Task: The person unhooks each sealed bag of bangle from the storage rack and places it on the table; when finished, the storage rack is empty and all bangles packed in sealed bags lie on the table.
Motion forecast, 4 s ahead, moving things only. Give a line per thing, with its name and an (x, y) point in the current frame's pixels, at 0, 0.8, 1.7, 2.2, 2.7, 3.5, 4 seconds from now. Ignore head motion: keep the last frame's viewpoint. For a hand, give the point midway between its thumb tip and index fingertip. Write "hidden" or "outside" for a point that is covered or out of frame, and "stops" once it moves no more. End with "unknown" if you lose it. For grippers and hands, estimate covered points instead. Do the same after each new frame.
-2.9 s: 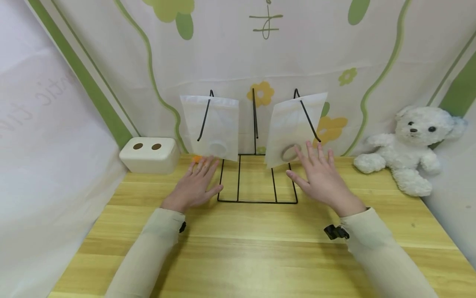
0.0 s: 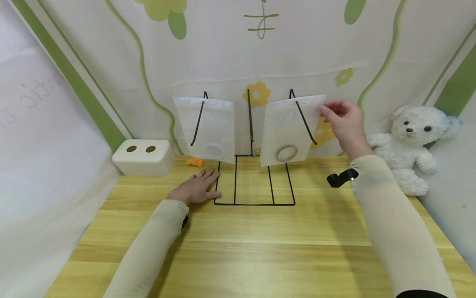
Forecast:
sealed bag with brownish bangle: (291, 131) (293, 131) (295, 134) (295, 139) (297, 144) (302, 153) (305, 160)
right hand: (324, 106) (328, 109) (331, 109) (333, 112) (336, 119) (342, 129) (346, 135)

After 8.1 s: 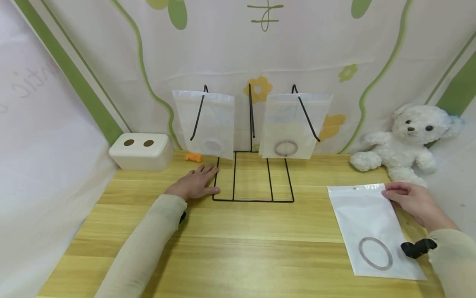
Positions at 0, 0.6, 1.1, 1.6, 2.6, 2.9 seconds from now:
right hand: (388, 191) (392, 197) (388, 198) (383, 183) (356, 138) unknown

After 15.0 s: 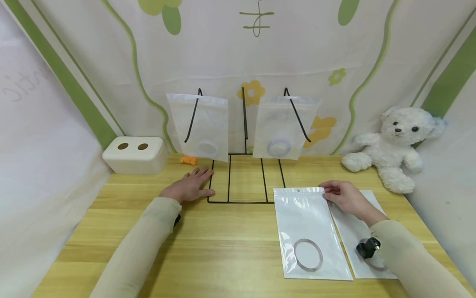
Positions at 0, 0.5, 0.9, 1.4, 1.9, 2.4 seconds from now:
right hand: (322, 192) (321, 193) (320, 190) (320, 172) (319, 147) (315, 130)

